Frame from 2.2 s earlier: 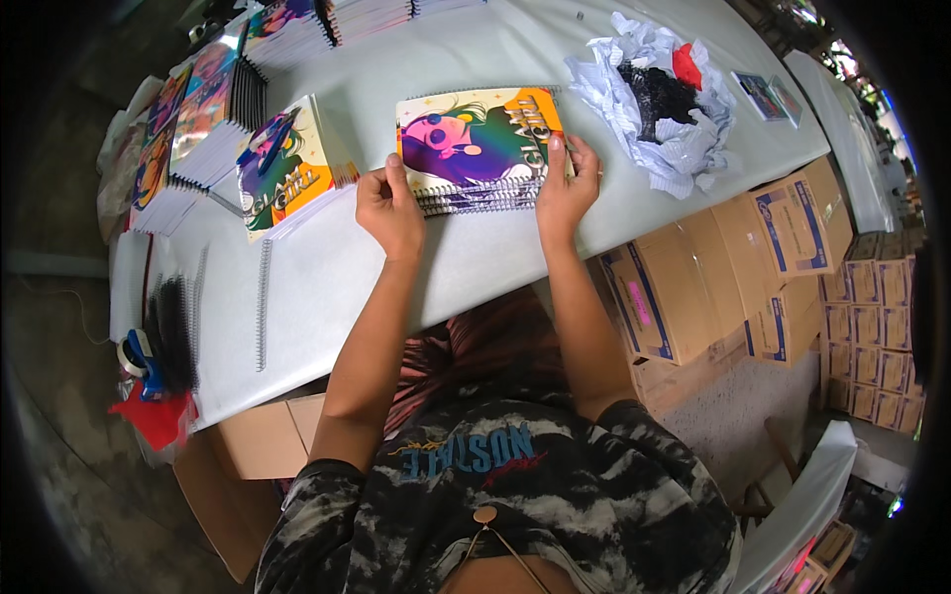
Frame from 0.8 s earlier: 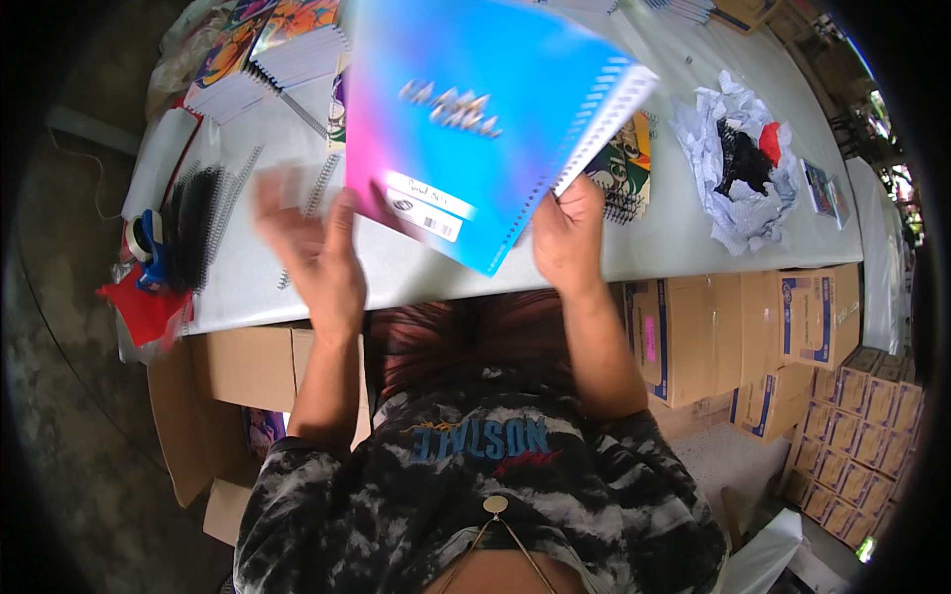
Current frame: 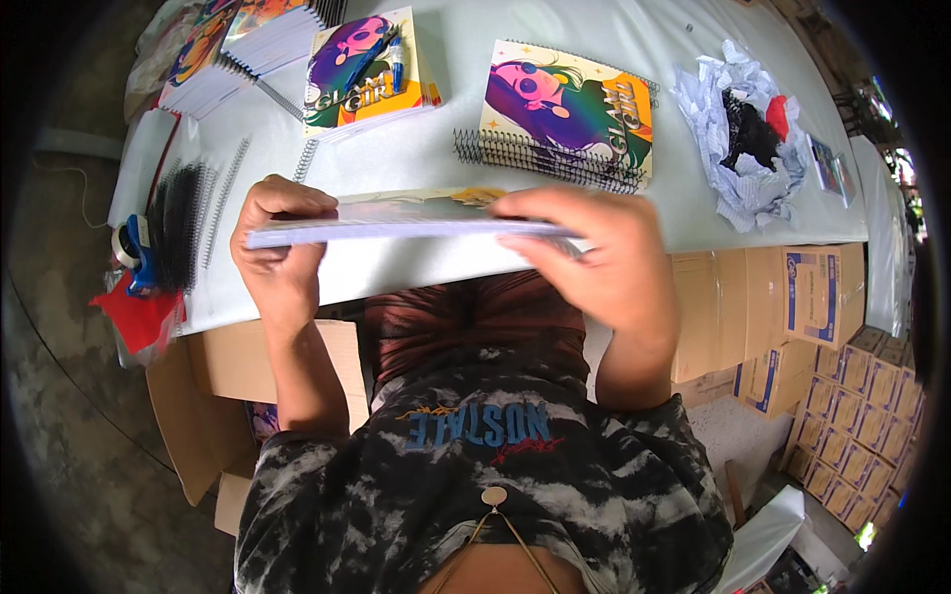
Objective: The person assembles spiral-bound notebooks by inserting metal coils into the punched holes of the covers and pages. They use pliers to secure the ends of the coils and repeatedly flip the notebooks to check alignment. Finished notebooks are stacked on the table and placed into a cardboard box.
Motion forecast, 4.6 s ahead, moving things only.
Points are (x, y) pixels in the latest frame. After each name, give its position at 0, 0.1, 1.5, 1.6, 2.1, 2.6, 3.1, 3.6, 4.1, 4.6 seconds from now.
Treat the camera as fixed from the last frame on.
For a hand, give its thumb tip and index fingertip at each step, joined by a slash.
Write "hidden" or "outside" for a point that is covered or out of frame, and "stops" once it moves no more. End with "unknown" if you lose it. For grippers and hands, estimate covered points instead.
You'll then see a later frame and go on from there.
Glam Girl notebook: (409, 223) (440, 200) (472, 180) (473, 181) (468, 191) (454, 206) (432, 233) (419, 270) (438, 252) (431, 253)
black spiral coil: (305, 160) (305, 160) (292, 223) (293, 226) (313, 169) (333, 183) (257, 205) (304, 253) (313, 228) (275, 220)
left hand: (327, 218)/(321, 199) (363, 209)/(355, 183) (336, 137)/(343, 188) (324, 130)/(326, 187) (346, 164)/(343, 132) (340, 188)/(335, 132) (390, 283)/(318, 203) (384, 283)/(300, 211) (422, 330)/(353, 226) (440, 312)/(371, 216)
right hand: (516, 234)/(510, 207) (522, 201)/(529, 173) (532, 193)/(520, 167) (529, 197)/(514, 174) (523, 201)/(514, 174) (508, 225)/(491, 196) (466, 264)/(456, 233) (448, 284)/(434, 256) (456, 270)/(442, 241) (446, 269)/(431, 235)

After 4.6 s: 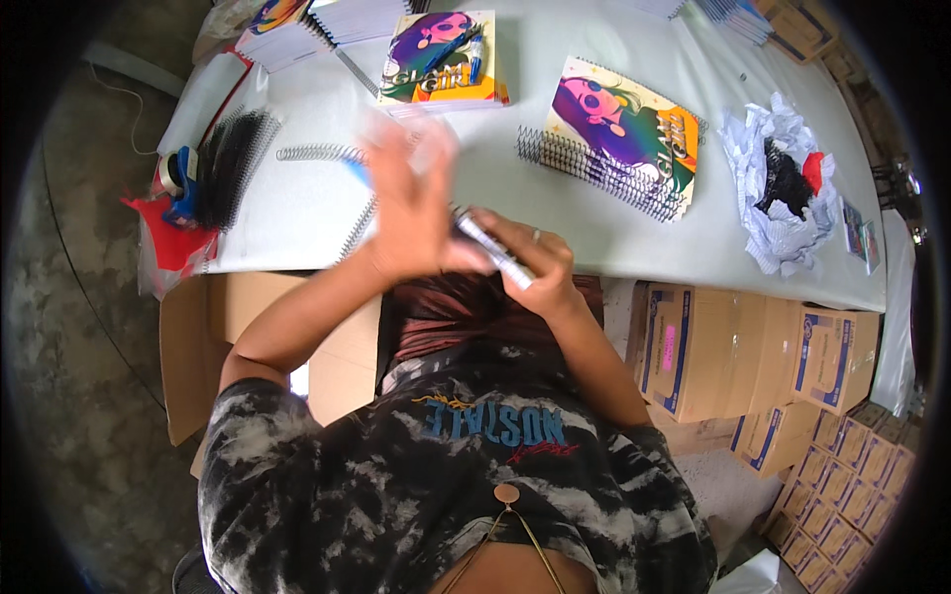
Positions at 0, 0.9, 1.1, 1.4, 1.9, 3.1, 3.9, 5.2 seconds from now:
Glam Girl notebook: (475, 238) (488, 236) (500, 229) (512, 211) (410, 147) (542, 180) (592, 152) (527, 161)
Glam Girl notebook: (624, 125) (624, 125) (624, 125) (624, 125) (624, 125) (624, 125) (624, 125) (592, 102)
black spiral coil: (354, 154) (370, 120) (393, 139) (400, 129) (415, 112) (563, 154) (637, 173) (568, 116)
left hand: (479, 287)/(438, 179) (519, 227)/(488, 103) (531, 179)/(499, 176) (536, 154)/(518, 150) (525, 275)/(522, 155) (474, 248)/(472, 175) (502, 115)/(463, 70) (455, 129)/(447, 91)
right hand: (491, 250)/(487, 212) (477, 238)/(480, 194) (482, 232)/(483, 200) (499, 210)/(492, 204) (512, 214)/(506, 170) (466, 304)/(490, 157) (658, 175)/(695, 162) (649, 168)/(648, 154)

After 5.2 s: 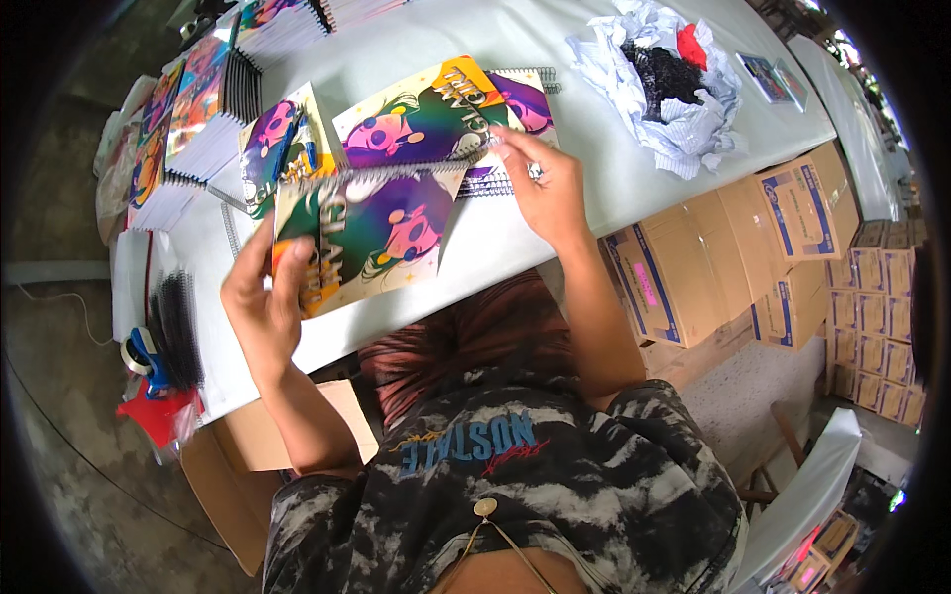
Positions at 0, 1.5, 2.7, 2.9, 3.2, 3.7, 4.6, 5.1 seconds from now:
Glam Girl notebook: (369, 235) (473, 112) (454, 120) stops
Glam Girl notebook: (285, 146) (285, 146) (241, 163) (293, 288) (344, 263) (362, 249) (360, 249) (355, 265)
black spiral coil: (379, 172) (474, 67) (456, 72) stops
black spiral coil: (232, 233) (232, 233) (232, 233) (232, 233) (232, 233) (206, 253) (202, 299) (211, 312)
left hand: (297, 245)/(277, 213) (399, 142)/(394, 154) (230, 194)/(232, 175) (320, 308)/(321, 294) (296, 301)/(269, 266) (227, 245)/(221, 245) (250, 248)/(252, 242) (269, 268)/(259, 235)
right hand: (503, 154)/(497, 140) (537, 132)/(557, 117) (449, 183)/(473, 134) (366, 291)/(326, 258) (416, 255)/(410, 236) (424, 231)/(411, 209) (427, 227)/(410, 208) (430, 249)/(394, 233)

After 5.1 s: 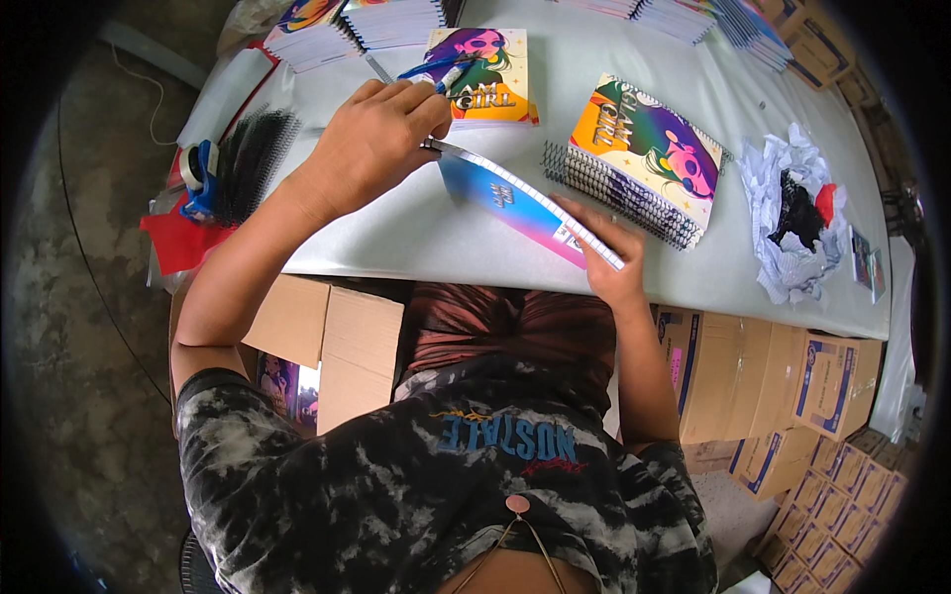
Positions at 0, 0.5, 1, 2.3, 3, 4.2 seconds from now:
Glam Girl notebook: (520, 205) (510, 228) (485, 250) (487, 207) (506, 236) (669, 114)
black spiral coil: (431, 143) (411, 144) (329, 170) (447, 170) (458, 186) (657, 183)
left hand: (430, 154)/(444, 119) (460, 268)/(437, 170) (446, 257)/(374, 157) (503, 326)/(508, 239) (540, 326)/(551, 224) (579, 87)/(542, 48)
right hand: (577, 233)/(563, 201) (550, 251)/(548, 223) (521, 269)/(519, 242) (524, 258)/(527, 214) (502, 260)/(502, 210) (743, 179)/(771, 178)

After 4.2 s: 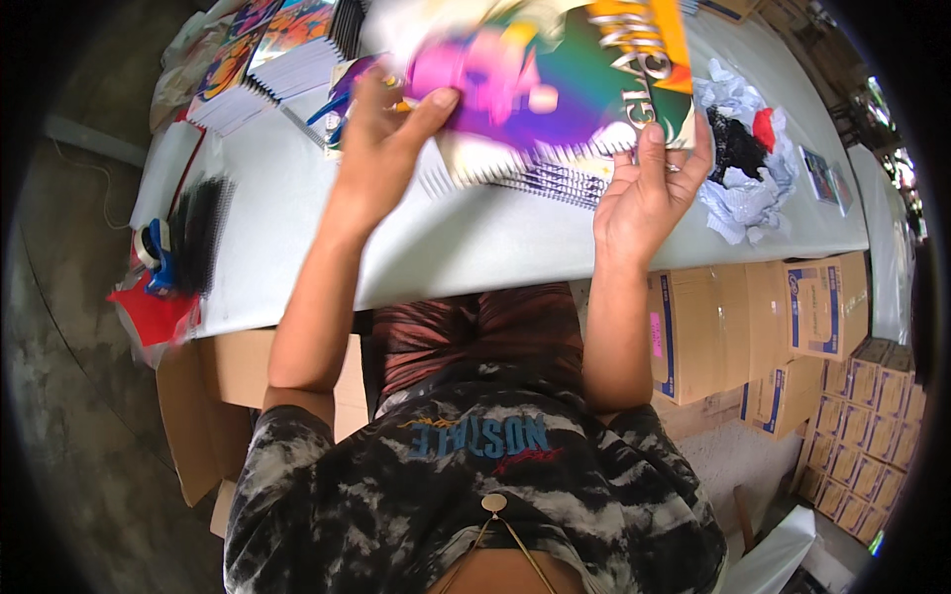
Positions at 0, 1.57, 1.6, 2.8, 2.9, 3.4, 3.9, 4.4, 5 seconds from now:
Glam Girl notebook: (542, 86) (550, 123) stops
Glam Girl notebook: (354, 101) (407, 213) (416, 218) (439, 205) (440, 206) (433, 214) (432, 232) (416, 270) (421, 270)
black spiral coil: hidden hidden hidden (328, 179) (315, 201) (317, 187) (311, 181) (329, 235) (347, 238)
left hand: (450, 89)/(413, 62) (352, 223)/(342, 202) (366, 229)/(352, 204) (324, 174)/(333, 199) (324, 169)/(332, 194) (337, 193)/(337, 153) (402, 287)/(370, 209) (407, 304)/(349, 226) (386, 276)/(294, 194)
right hand: (646, 126)/(681, 116) (482, 225)/(484, 200) (477, 229)/(479, 201) (496, 210)/(487, 183) (497, 210)/(487, 185) (490, 219)/(480, 197) (488, 243)/(468, 221) (452, 277)/(440, 247) (450, 275)/(438, 244)

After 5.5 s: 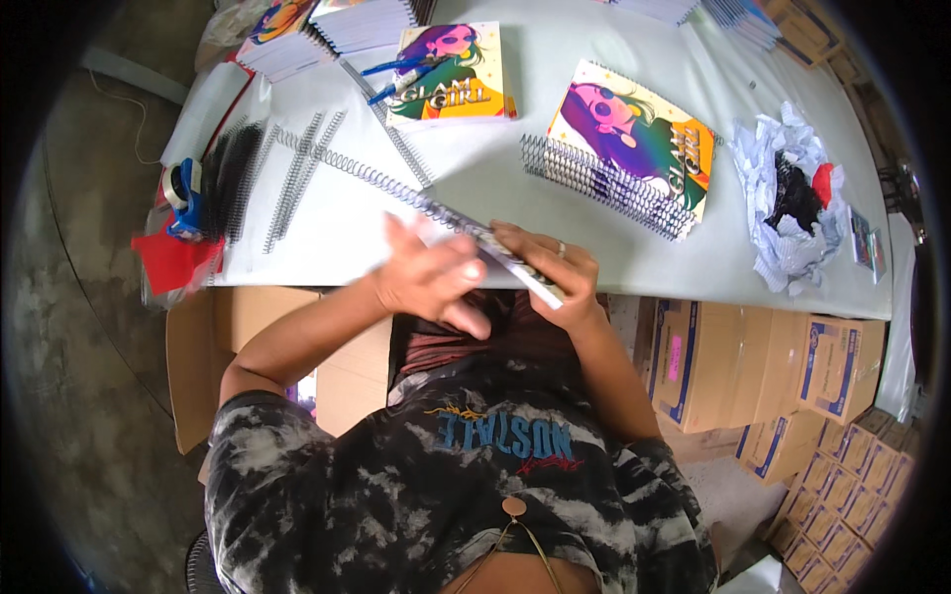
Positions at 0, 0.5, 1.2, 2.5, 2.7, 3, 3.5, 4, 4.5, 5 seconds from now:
Glam Girl notebook: (490, 249) (503, 266) (450, 259) (709, 118) (679, 139) (671, 139) (661, 137) stops
Glam Girl notebook: (447, 73) (447, 73) (447, 73) (447, 73) (447, 73) (447, 73) (446, 51) (551, 149) (529, 223) (529, 192)
black spiral coil: (369, 174) (392, 176) (451, 227) (672, 97) (679, 93) (671, 94) (664, 92) stops
left hand: (476, 325)/(457, 232) (503, 322)/(494, 224) (392, 306)/(390, 225) (555, 27)/(533, 9) (572, 92)/(550, 91) (561, 108)/(548, 123) (432, 83)/(433, 70) (448, 165)/(386, 114) (457, 221)/(449, 185) (351, 135)/(363, 141)
right hand: (502, 269)/(496, 237) (496, 256)/(491, 214) (417, 348)/(388, 223) (764, 204)/(756, 180) (728, 198)/(712, 170) (697, 180)/(698, 186) (716, 229)/(717, 220) (598, 205)/(586, 175) (576, 241)/(577, 223) (582, 213)/(583, 182)

